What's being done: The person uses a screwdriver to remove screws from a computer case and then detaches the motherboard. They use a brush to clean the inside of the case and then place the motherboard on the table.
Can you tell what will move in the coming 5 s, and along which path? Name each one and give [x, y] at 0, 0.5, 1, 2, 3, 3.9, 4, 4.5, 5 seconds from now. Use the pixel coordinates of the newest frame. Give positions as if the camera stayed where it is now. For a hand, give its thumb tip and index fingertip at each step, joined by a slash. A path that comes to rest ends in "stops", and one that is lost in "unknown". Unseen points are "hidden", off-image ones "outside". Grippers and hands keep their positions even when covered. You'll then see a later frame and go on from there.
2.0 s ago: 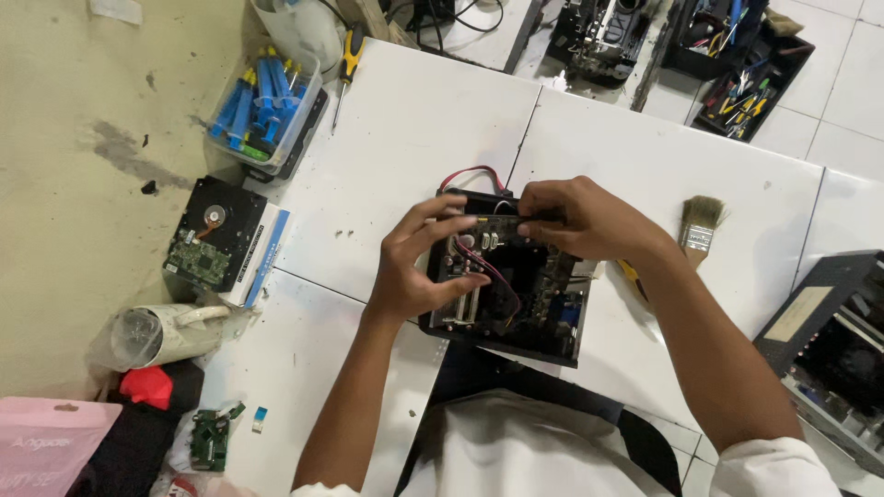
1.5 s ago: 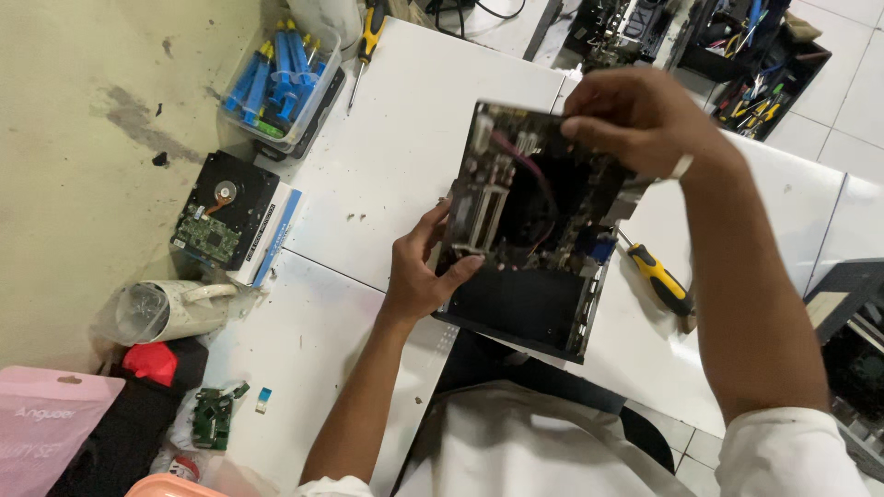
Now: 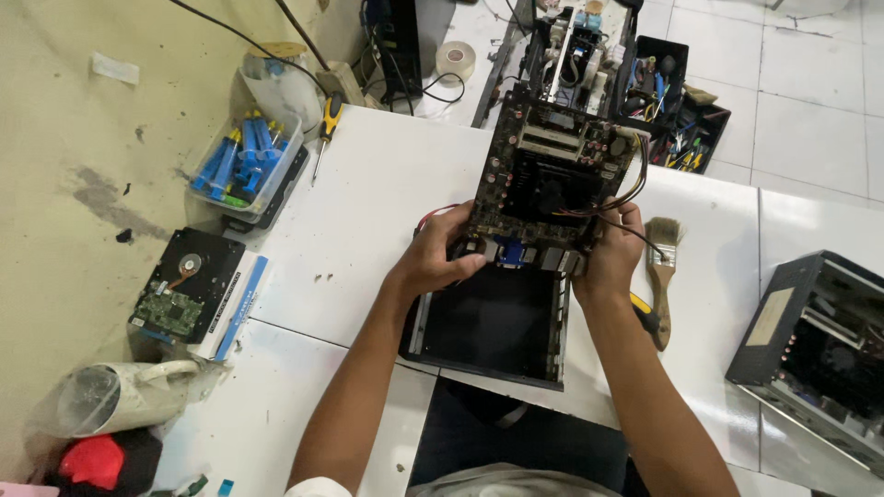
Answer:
small motherboard with black fan: [555, 186] [507, 192] [500, 202] [303, 173] [459, 289] [462, 331] stops
black open computer case: [490, 311] [490, 311] [490, 311] [596, 239] [684, 183] [458, 185] [436, 184] [400, 177] [424, 193]
wooden-handled paintbrush: [662, 276] [662, 276] [662, 276] [662, 276] [662, 276] [662, 276] [662, 276] [662, 266] [625, 245]
left hand: [489, 258]/[503, 205] [474, 183]/[467, 155] [491, 213]/[465, 171] [284, 176]/[260, 155] [446, 278]/[415, 244] [397, 207]/[378, 165] [397, 184]/[373, 161] [366, 196]/[331, 155] [375, 180]/[374, 159]
right hand: [605, 195]/[607, 204] [584, 182]/[580, 186] [618, 208]/[587, 196] [677, 176]/[679, 168] [790, 167]/[805, 162] [573, 124]/[585, 121] [554, 129]/[564, 124] [650, 285]/[665, 255] [653, 317]/[612, 241]

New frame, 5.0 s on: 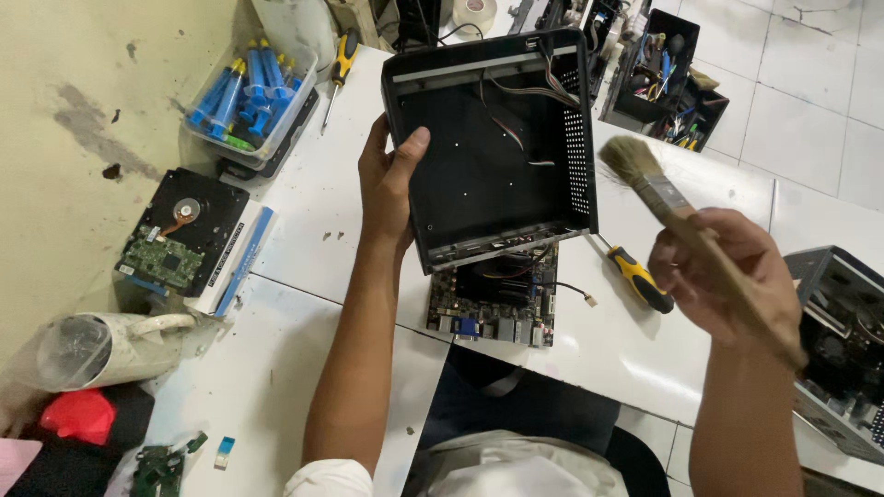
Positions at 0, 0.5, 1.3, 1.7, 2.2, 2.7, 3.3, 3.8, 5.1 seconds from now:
black open computer case: [490, 152] [534, 181] [516, 161] [542, 164] [525, 177] [529, 168] [541, 182] [497, 170] [724, 257]
wooden-handled paintbrush: [684, 228] [541, 162] [596, 218] [551, 247] [591, 200] [616, 180] [536, 206] [565, 195] [816, 287]
left hand: [423, 132]/[419, 110] [445, 135]/[456, 115] [441, 162]/[415, 105] [467, 167]/[437, 113] [478, 147]/[436, 103] [449, 134]/[431, 107] [460, 146]/[438, 112] [414, 146]/[394, 110] [628, 194]/[615, 167]
right hand: [729, 303]/[691, 222] [508, 142]/[512, 129] [574, 213]/[577, 224] [507, 228]/[502, 240] [558, 183]/[559, 184] [573, 144]/[568, 146] [488, 152]/[477, 149] [505, 156]/[503, 153] [760, 257]/[757, 246]

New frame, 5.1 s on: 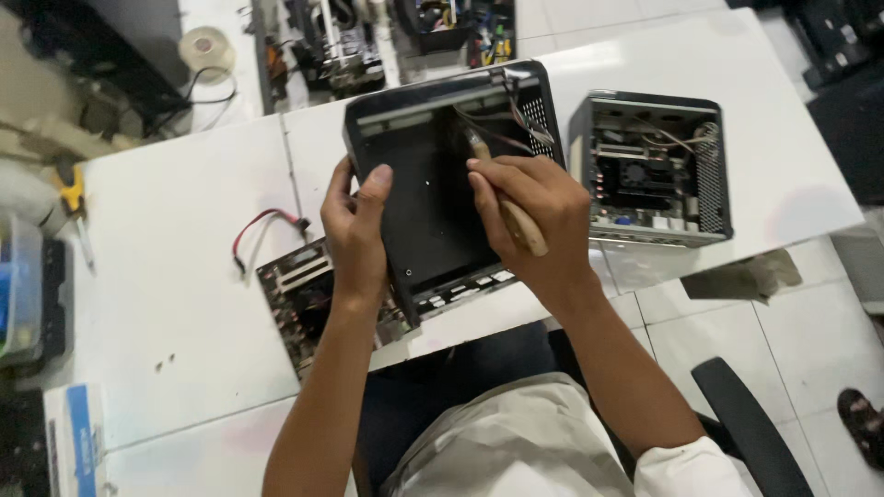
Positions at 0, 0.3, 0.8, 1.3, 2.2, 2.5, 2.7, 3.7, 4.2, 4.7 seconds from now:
black open computer case: [453, 191] [545, 146] [533, 118] [505, 130] [538, 165] [446, 188] [420, 197] [329, 232] [299, 227] [255, 207]
wooden-handled paintbrush: [500, 186] [635, 145] [572, 164] [597, 188] [536, 219] [458, 275] [428, 203] [336, 260] [290, 265] [365, 216]
left hand: [376, 172]/[367, 149] [504, 118]/[478, 87] [471, 81]/[458, 66] [466, 119]/[447, 100] [474, 149]/[463, 126] [374, 187]/[361, 157] [333, 203]/[319, 167] [241, 245]/[193, 206] [208, 248]/[164, 216] [243, 237]/[128, 218]
right hand: [473, 176]/[465, 168] [612, 117]/[611, 111] [538, 149]/[536, 143] [574, 187]/[569, 172] [497, 199]/[496, 177] [424, 268]/[409, 248] [368, 229]/[375, 222] [293, 272]/[294, 267] [272, 256]/[263, 252] [343, 221]/[340, 224]

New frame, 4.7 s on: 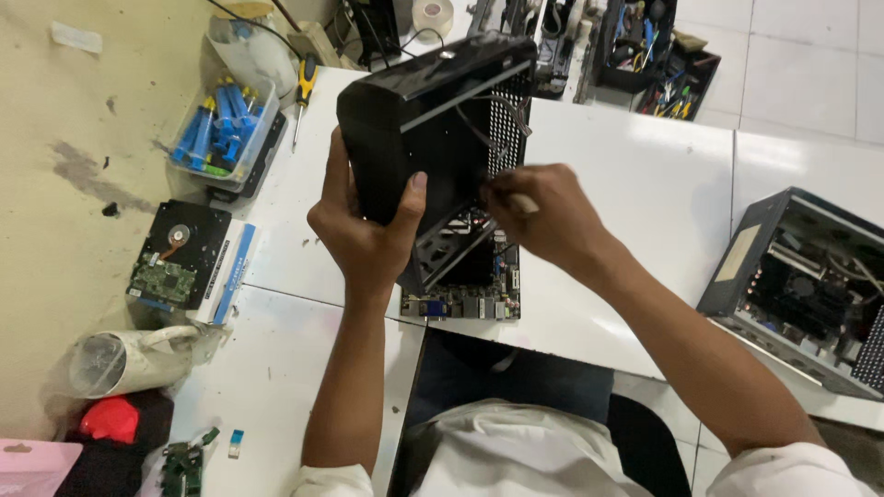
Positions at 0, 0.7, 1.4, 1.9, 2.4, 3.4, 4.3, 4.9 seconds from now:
small motherboard with black fan: [467, 283] [467, 283] [467, 283] [434, 261] [524, 184] [655, 166] [667, 164] [667, 164]
black open computer case: [439, 155] [457, 144] [258, 145] [259, 154] [233, 166] [474, 279] stops
wooden-handled paintbrush: [508, 199] [499, 254] [597, 156] [521, 229] [645, 158] [662, 112] [542, 175] [544, 175]
red SATA cable: [430, 171] [430, 171] [430, 171] [430, 171] [430, 171] [430, 171] [405, 146] [410, 149]
left hand: [420, 175]/[344, 124] [428, 198]/[348, 136] [177, 171]/[188, 135] [177, 163]/[199, 161] [165, 179]/[169, 157] [410, 249]/[402, 266] [402, 186]/[392, 179] [410, 195]/[397, 179]
right hand: [489, 195]/[483, 197] [458, 251]/[456, 254] [564, 93]/[550, 103] [456, 288]/[453, 242] [554, 212]/[550, 147] [632, 140]/[650, 99] [490, 178]/[494, 155] [490, 177]/[495, 155]

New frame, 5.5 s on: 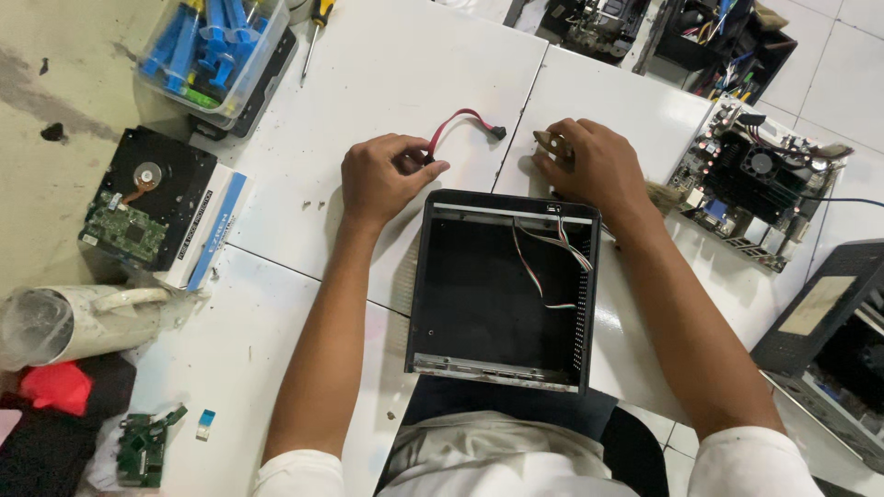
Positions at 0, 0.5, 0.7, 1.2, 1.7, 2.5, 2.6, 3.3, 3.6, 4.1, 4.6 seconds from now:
wooden-handled paintbrush: [601, 168] [603, 168] [602, 167] [600, 167] [600, 169] [607, 189] stops
red SATA cable: [457, 113] [457, 114] [458, 114] [459, 113] [458, 113] [540, 190] [547, 189] [613, 194] [616, 196] [574, 172] [515, 119]
left hand: [442, 164]/[428, 148] [444, 158]/[429, 148] [443, 160]/[429, 148] [443, 162]/[428, 149] [444, 157]/[428, 148] [528, 194]/[532, 176] [537, 204]/[543, 183] [612, 274]/[618, 255] [611, 284]/[616, 261] [538, 219]/[534, 208] [473, 158]/[470, 137]
right hand: [542, 162]/[551, 134] [543, 160]/[550, 134] [542, 160]/[550, 134] [542, 159]/[550, 134] [542, 159]/[549, 134] [561, 184]/[558, 171] [586, 181]/[589, 174] [682, 101]/[664, 145] [667, 116]/[668, 91] [730, 104]/[725, 103] [641, 161]/[640, 137]

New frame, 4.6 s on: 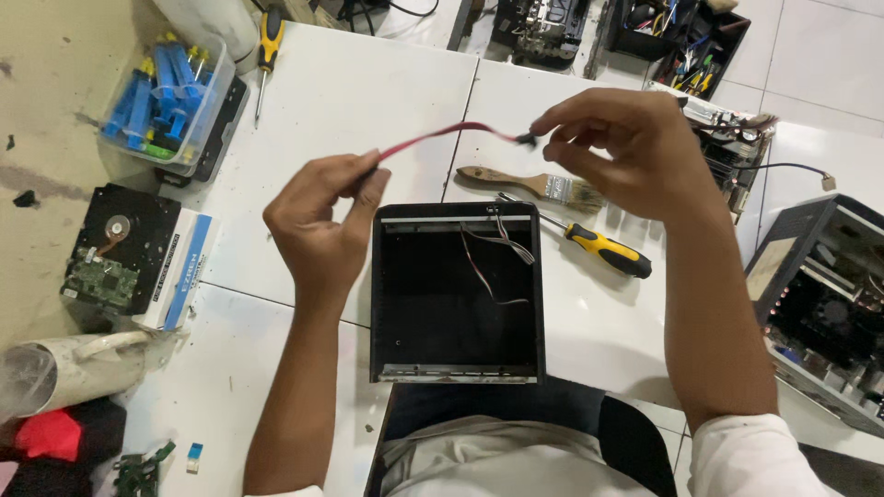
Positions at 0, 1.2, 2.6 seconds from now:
black open computer case: [457, 293] [459, 294] [410, 205]
wooden-handled paintbrush: [536, 185] [523, 182] [550, 209]
red SATA cable: [445, 131] [429, 175] [429, 175]
left hand: [385, 172]/[375, 153] [478, 261]/[477, 254] [347, 161]/[339, 117]
right hand: [543, 154]/[536, 132] [537, 202]/[536, 176] [559, 223]/[565, 185]

